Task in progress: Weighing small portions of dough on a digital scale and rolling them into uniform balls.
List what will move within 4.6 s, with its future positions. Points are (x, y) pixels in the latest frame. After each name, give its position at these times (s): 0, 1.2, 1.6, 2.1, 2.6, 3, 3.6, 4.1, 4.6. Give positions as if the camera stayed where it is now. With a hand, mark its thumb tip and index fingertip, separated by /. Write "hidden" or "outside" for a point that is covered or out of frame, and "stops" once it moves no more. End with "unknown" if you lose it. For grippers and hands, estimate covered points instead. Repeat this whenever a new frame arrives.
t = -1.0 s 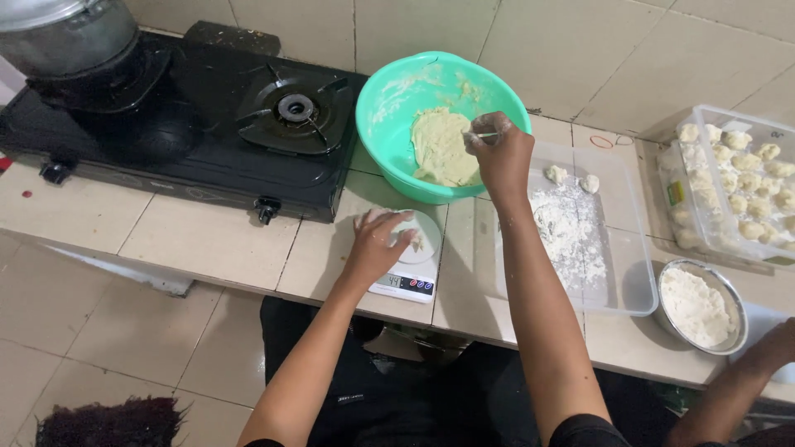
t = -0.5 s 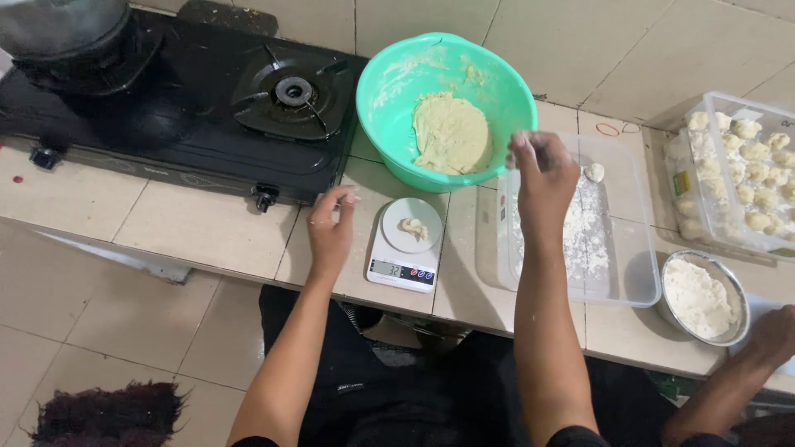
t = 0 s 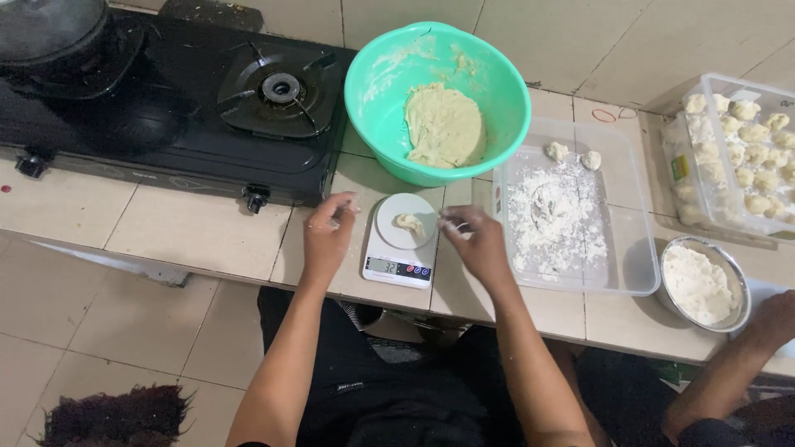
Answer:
small dough portion: (410, 223) (412, 225) (409, 221) (409, 221) (409, 221) (409, 221) hidden hidden (494, 213)
left hand: (353, 207)/(357, 197) (413, 226)/(417, 222) (401, 220)/(408, 209) (369, 205)/(375, 199) (354, 204)/(358, 200) (350, 208)/(354, 201) (357, 207)/(358, 198) (463, 242)/(455, 200) (424, 111)/(438, 87)
right hand: (441, 225)/(442, 211) (456, 197)/(452, 197) (471, 126)/(470, 120) (458, 98)/(452, 90) (452, 104)/(463, 92) (467, 92)/(468, 87) (404, 216)/(398, 208) (473, 233)/(478, 176) (488, 223)/(492, 201)

